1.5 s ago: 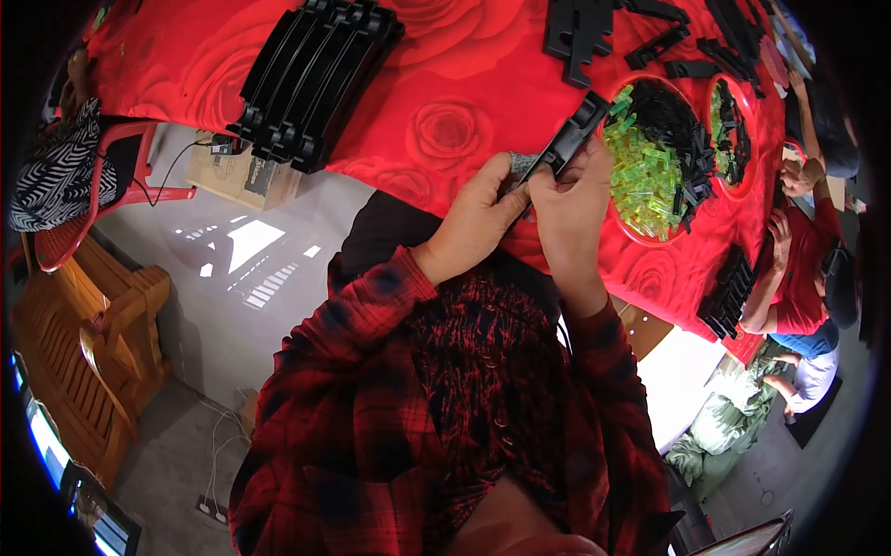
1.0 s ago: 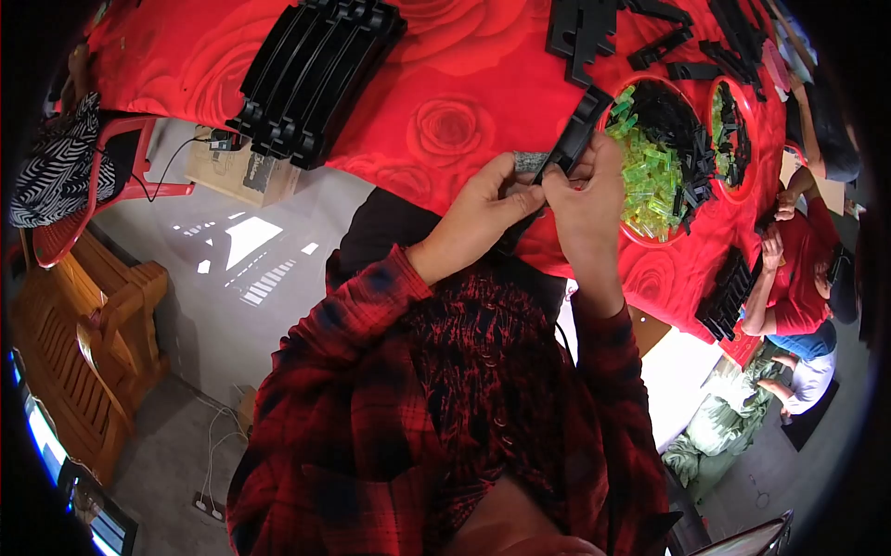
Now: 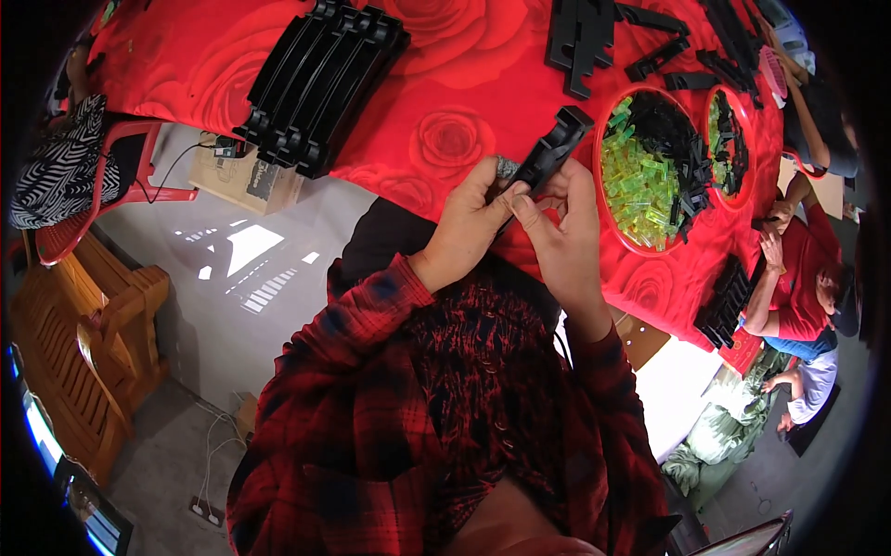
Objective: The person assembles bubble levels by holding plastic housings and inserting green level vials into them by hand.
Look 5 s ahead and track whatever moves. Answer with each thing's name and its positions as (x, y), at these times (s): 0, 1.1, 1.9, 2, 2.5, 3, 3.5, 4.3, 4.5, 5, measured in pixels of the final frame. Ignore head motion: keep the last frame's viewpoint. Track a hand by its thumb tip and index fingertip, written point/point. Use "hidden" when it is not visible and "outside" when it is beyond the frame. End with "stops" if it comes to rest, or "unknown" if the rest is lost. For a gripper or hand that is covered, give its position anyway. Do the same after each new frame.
black plastic level housing: (530, 174) (537, 190) (544, 186) (543, 185) (542, 184) (540, 190) (539, 189) (538, 183) (542, 206) (529, 192)
left hand: (523, 188)/(521, 183) (529, 197)/(517, 202) (515, 222)/(539, 190) (522, 214)/(538, 190) (520, 203)/(524, 201) (524, 212)/(526, 205) (515, 228)/(527, 205) (518, 204)/(528, 199) (506, 210)/(511, 208) (508, 167)/(536, 94)
right hand: (517, 198)/(544, 159) (524, 210)/(542, 183) (552, 190)/(560, 156) (552, 189)/(561, 155) (545, 192)/(556, 161) (534, 194)/(554, 169) (529, 206)/(548, 177) (559, 195)/(554, 163) (599, 187)/(590, 156) (555, 224)/(546, 206)

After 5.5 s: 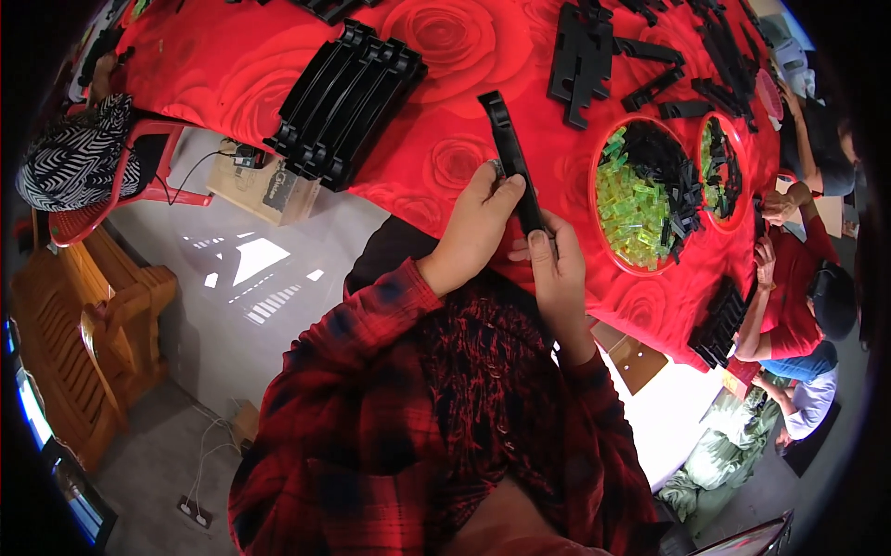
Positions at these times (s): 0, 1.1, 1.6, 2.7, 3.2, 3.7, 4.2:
black plastic level housing: (517, 174) (533, 203) (530, 216) (549, 213) (514, 169) (498, 189) (515, 192)
left hand: (516, 181)/(519, 180) (526, 214)/(511, 223) (524, 226)/(509, 233) (476, 174)/(512, 196) (459, 154)/(474, 136) (498, 153)/(495, 144) (535, 174)/(521, 150)
right hand: (533, 234)/(531, 214) (597, 138)/(553, 126) (586, 157)/(551, 149) (662, 168)/(620, 135) (613, 208)/(598, 181) (516, 258)/(522, 241) (622, 187)/(628, 184)

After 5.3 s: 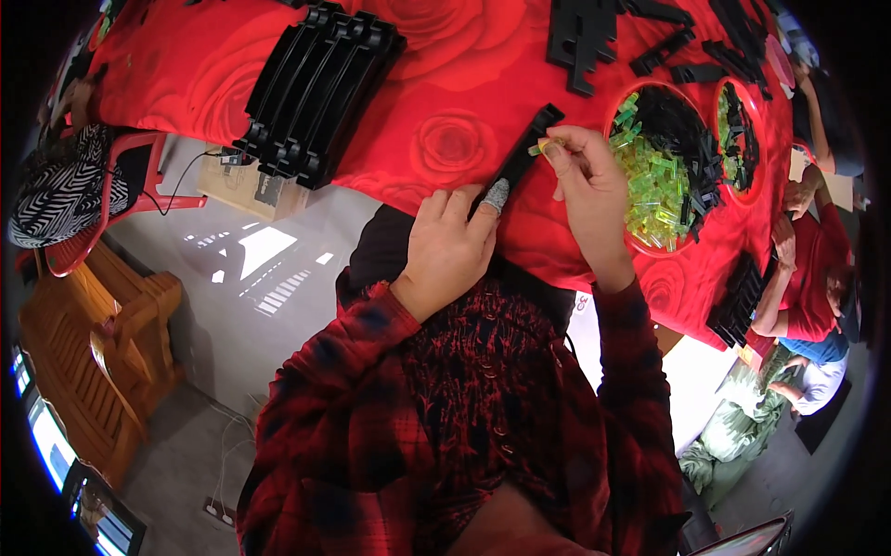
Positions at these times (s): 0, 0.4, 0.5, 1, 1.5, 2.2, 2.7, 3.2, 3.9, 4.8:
green level vial: (539, 147) (526, 152) (525, 152) (523, 155) (523, 152) (538, 158) (539, 164) (532, 167) (540, 167) (533, 174)
left hand: (488, 223)/(493, 200) (489, 223)/(490, 206) (488, 224)/(489, 206) (489, 222)/(489, 207) (489, 221)/(484, 204) (477, 215)/(457, 183) (477, 216)/(459, 188) (477, 215)/(459, 187) (478, 215)/(459, 188) (476, 216)/(461, 195)
right hand: (547, 149)/(548, 137) (529, 155)/(533, 141) (528, 155)/(532, 141) (524, 159)/(526, 145) (526, 156)/(528, 141) (549, 158)/(548, 143) (546, 163)/(550, 154) (538, 165)/(539, 154) (548, 167)/(548, 153) (542, 175)/(540, 161)

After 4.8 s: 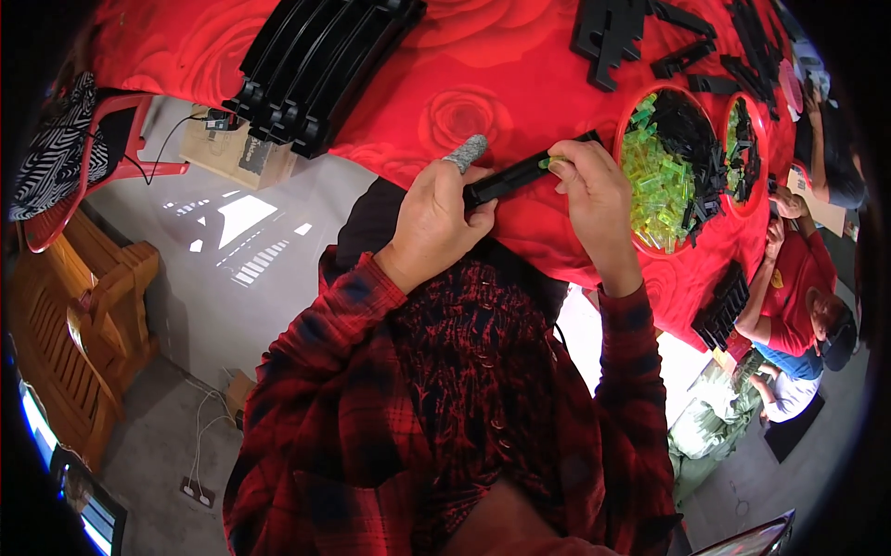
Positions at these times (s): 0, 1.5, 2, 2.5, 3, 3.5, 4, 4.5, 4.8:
black plastic level housing: (522, 174) (551, 191) (561, 277) (544, 282) (541, 296) (534, 283) (532, 279) (520, 254) (522, 243)
left hand: (481, 199)/(470, 176) (492, 226)/(466, 150) (518, 294)/(536, 246) (521, 284)/(511, 282) (524, 300)/(505, 290) (524, 285)/(499, 278) (510, 251)/(537, 295) (500, 234)/(533, 244) (503, 240)/(536, 233)
right hand: (556, 164)/(555, 150) (669, 169)/(678, 155) (624, 235)/(624, 209) (580, 267)/(590, 236) (543, 303)/(595, 255) (548, 279)/(588, 240) (564, 253)/(595, 197) (518, 289)/(538, 255) (515, 278)/(535, 241)

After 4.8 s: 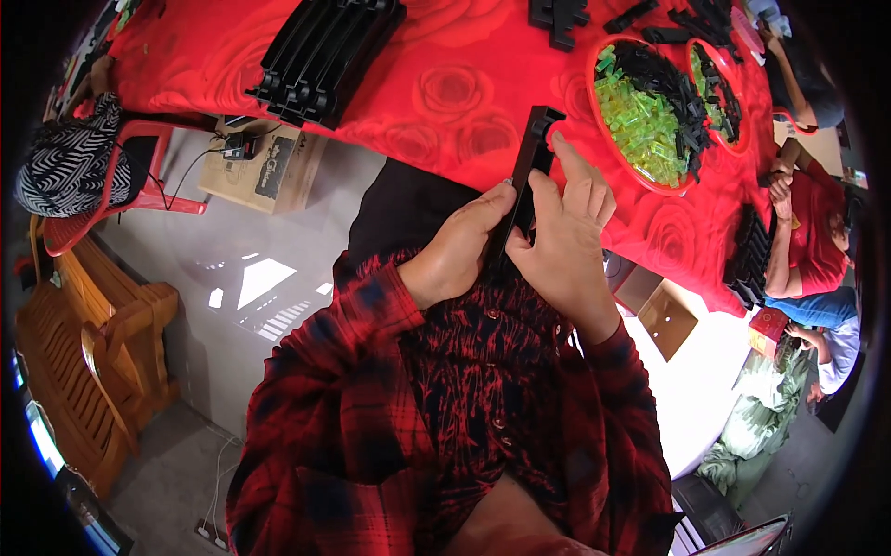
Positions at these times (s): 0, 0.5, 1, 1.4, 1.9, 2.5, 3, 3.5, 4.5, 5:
black plastic level housing: (523, 188) (483, 177) (496, 154) (515, 166) (521, 209) (515, 133) (516, 137) (537, 151) (545, 164) (547, 180)
left hand: (504, 187)/(536, 181) (465, 165)/(492, 172) (472, 140)/(510, 159) (487, 154)/(522, 168) (507, 160)/(531, 190) (524, 143)/(536, 127) (515, 142)/(519, 138) (531, 166)/(532, 168) (531, 181)/(526, 189) (536, 202)/(559, 175)
right hand: (525, 226)/(534, 177) (533, 216)/(542, 191) (560, 177)/(563, 154) (551, 179)/(556, 145) (594, 213)/(597, 152) (546, 207)/(578, 190) (520, 243)/(534, 206) (623, 140)/(608, 109) (621, 106)/(568, 87) (640, 100)/(587, 86)

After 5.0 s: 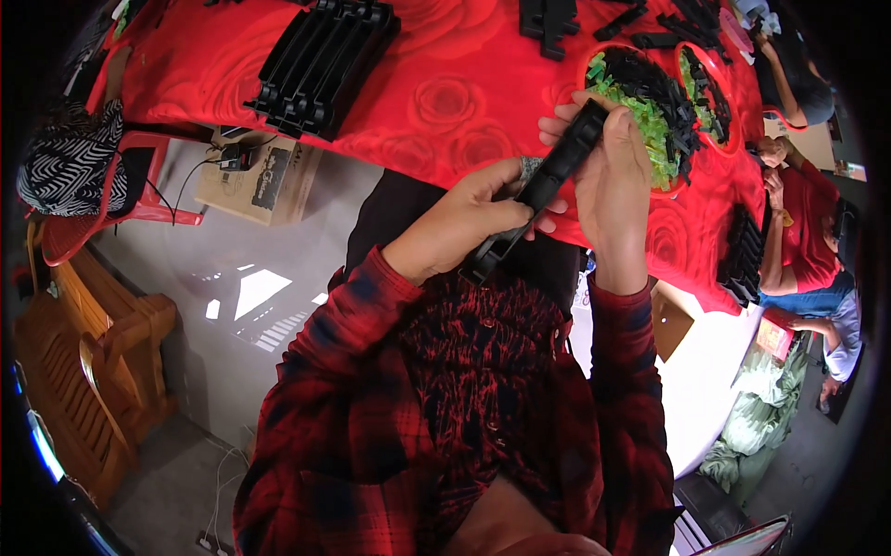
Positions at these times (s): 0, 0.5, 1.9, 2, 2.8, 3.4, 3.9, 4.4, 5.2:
black plastic level housing: (542, 188) (540, 195) (511, 183) (511, 182) (512, 183) (518, 189) (517, 190) (515, 197) (519, 185)
left hand: (531, 210)/(554, 183) (519, 164)/(561, 179) (500, 163)/(524, 163) (500, 163)/(524, 164) (497, 163)/(520, 165) (504, 167)/(533, 166) (500, 167)/(534, 173) (508, 181)/(533, 192) (517, 200)/(505, 192)
right hand: (630, 108)/(580, 96) (626, 111)/(576, 97) (516, 206)/(528, 160) (517, 206)/(528, 161) (518, 208)/(528, 166) (524, 213)/(530, 170) (542, 191)/(536, 179) stops

